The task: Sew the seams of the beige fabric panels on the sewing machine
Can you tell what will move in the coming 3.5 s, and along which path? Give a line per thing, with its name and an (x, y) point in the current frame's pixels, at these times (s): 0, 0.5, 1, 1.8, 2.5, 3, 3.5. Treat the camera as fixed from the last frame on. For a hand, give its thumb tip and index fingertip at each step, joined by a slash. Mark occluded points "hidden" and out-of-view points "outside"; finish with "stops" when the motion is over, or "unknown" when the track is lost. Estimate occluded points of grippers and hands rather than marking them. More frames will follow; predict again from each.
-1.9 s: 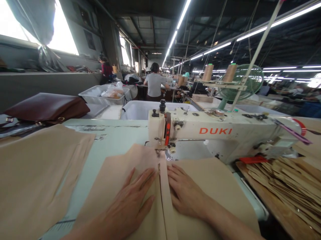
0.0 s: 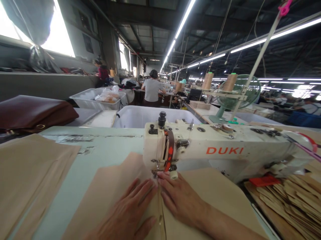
beige fabric panel assembly with zipper: (160, 203) (161, 218) outside outside outside outside outside
left hand: (152, 217)/(161, 187) (151, 213)/(160, 187) outside outside unknown
right hand: (163, 194)/(157, 183) (165, 193)/(158, 181) outside outside outside outside outside

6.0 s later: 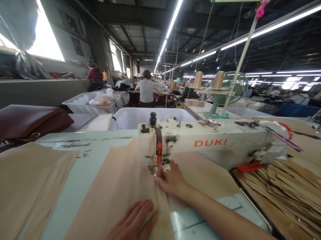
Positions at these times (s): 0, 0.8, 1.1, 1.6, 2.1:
beige fabric panel assembly with zipper: (155, 187) (154, 181) (151, 179) (147, 170) (149, 167)
left hand: (148, 228)/(160, 213) outside/(164, 211) outside/(161, 197) (151, 230)/(158, 185) (156, 221)/(159, 181)
right hand: (159, 178)/(160, 178) (163, 182)/(155, 183) (165, 181)/(153, 178) (163, 182)/(153, 181) (164, 181)/(154, 176)

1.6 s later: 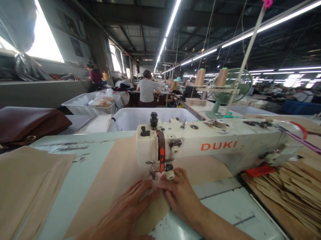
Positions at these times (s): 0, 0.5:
left hand: outside/(161, 192) (158, 235)/(161, 188)

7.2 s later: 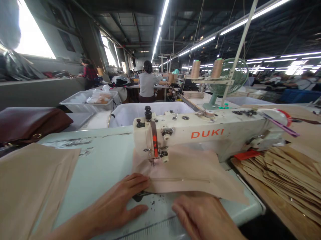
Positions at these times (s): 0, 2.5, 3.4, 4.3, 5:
beige fabric panel assembly with zipper: (187, 172) (172, 157) (173, 155) (175, 154) (200, 207)
left hand: (143, 208)/(151, 184) (151, 199)/(154, 172) stops
right hand: (173, 209)/(172, 207) (193, 168)/(189, 166) (159, 173)/(152, 169) (159, 174)/(153, 169) outside

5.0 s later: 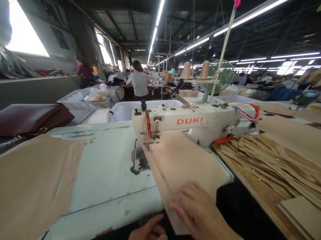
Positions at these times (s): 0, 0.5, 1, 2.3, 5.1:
beige fabric panel assembly with zipper: (182, 172) (176, 179) (178, 178) (174, 177) (169, 155)
right hand: (174, 206)/(171, 208) (160, 191)/(153, 188) (176, 222)/(161, 201) (167, 210)/(157, 210) (154, 177)/(150, 173)

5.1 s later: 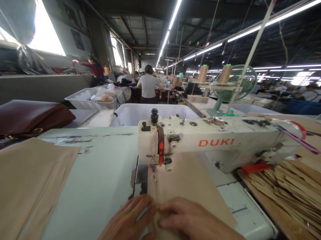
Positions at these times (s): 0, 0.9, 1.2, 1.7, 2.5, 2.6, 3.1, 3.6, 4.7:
beige fabric panel assembly with zipper: (183, 187) (184, 203) (185, 195) (183, 181) (180, 172) (179, 170) (179, 168) (178, 169) (186, 198)
right hand: (161, 224)/(156, 215) (158, 170)/(160, 172) (161, 181)/(160, 178) (160, 191)/(153, 182) (163, 187)/(155, 179) (163, 186)/(155, 177) (165, 182)/(156, 172) (165, 181)/(158, 170) (159, 190)/(155, 172)

